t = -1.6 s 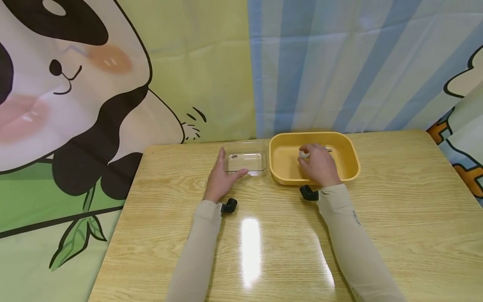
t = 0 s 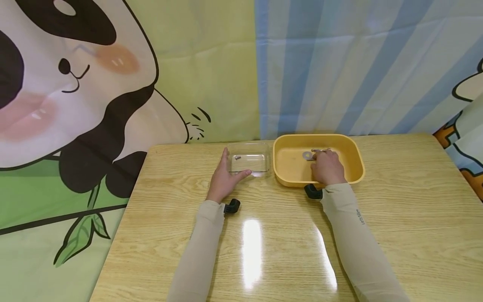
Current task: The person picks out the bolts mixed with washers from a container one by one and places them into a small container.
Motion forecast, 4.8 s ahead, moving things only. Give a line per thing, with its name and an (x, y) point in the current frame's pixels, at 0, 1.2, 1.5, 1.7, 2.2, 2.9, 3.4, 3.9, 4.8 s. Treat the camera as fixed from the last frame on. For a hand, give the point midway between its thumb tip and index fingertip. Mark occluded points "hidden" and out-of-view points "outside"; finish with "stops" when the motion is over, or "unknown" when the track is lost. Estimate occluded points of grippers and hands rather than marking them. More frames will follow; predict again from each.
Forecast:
slim metal bolt: hidden (307, 166) (307, 165) (308, 162) (308, 157) (306, 154) (301, 152) (295, 152) (273, 157)
right hand: (312, 162) (309, 168) (309, 166) (311, 164) (311, 159) (309, 155) (304, 154) (297, 153) (274, 160)

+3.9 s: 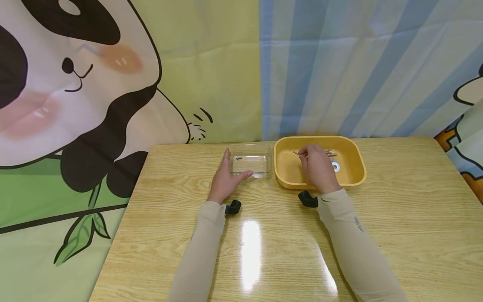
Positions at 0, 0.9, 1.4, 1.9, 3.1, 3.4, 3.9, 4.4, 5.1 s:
slim metal bolt: (297, 154) (275, 158) (265, 162) (260, 163) (261, 166) (256, 166) stops
right hand: (299, 155) (276, 161) (268, 163) (262, 164) (262, 167) (261, 166) (271, 160) (291, 154) (308, 152)

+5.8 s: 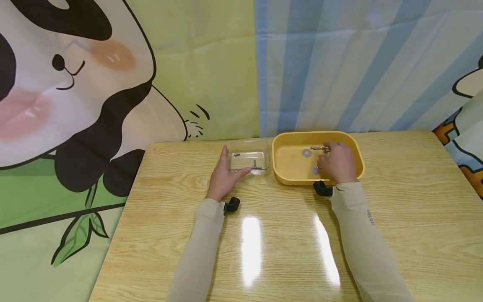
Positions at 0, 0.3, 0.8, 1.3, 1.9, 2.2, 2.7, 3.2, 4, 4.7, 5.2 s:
silver hex bolt: (328, 151) (328, 151) (325, 153) (322, 155) (320, 161) (317, 162) (317, 157) (317, 155) (316, 147) (309, 146) (294, 147)
right hand: (322, 150) (322, 153) (323, 154) (322, 159) (317, 164) (316, 164) (316, 159) (316, 157) (319, 148) (307, 147) (293, 148)

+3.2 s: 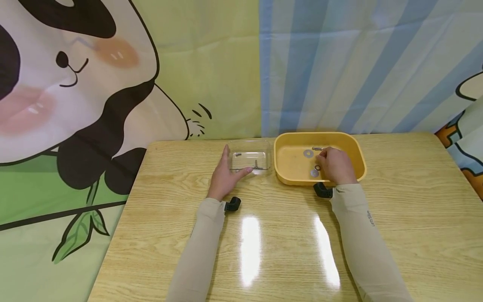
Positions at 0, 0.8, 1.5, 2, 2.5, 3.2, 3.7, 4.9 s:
silver hex bolt: (319, 156) (319, 148) (311, 147) (296, 147) (283, 150) (266, 155) (261, 158) (258, 163)
right hand: (318, 158) (321, 148) (309, 148) (295, 148) (281, 151) (264, 156) (259, 160) (259, 160)

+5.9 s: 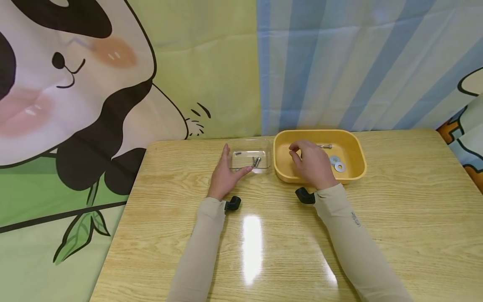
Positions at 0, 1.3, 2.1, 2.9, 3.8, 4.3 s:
silver hex bolt: (327, 146) (327, 146) (323, 148) (321, 156) (320, 150) (314, 150)
right hand: (289, 151) (317, 149) (322, 151) (320, 159) (319, 151) (312, 150)

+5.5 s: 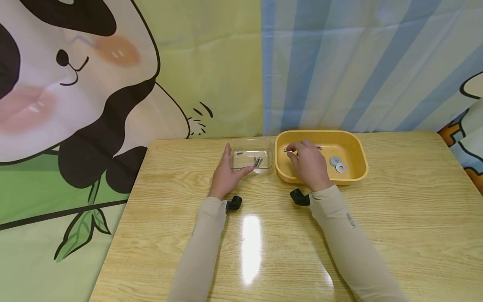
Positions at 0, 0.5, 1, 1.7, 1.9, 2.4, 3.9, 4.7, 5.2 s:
silver hex bolt: (290, 152) (278, 154) (270, 157) (262, 159) stops
right hand: (286, 152) (275, 154) (267, 158) (260, 161) (259, 162) (257, 161) (264, 156) (287, 154) (304, 153)

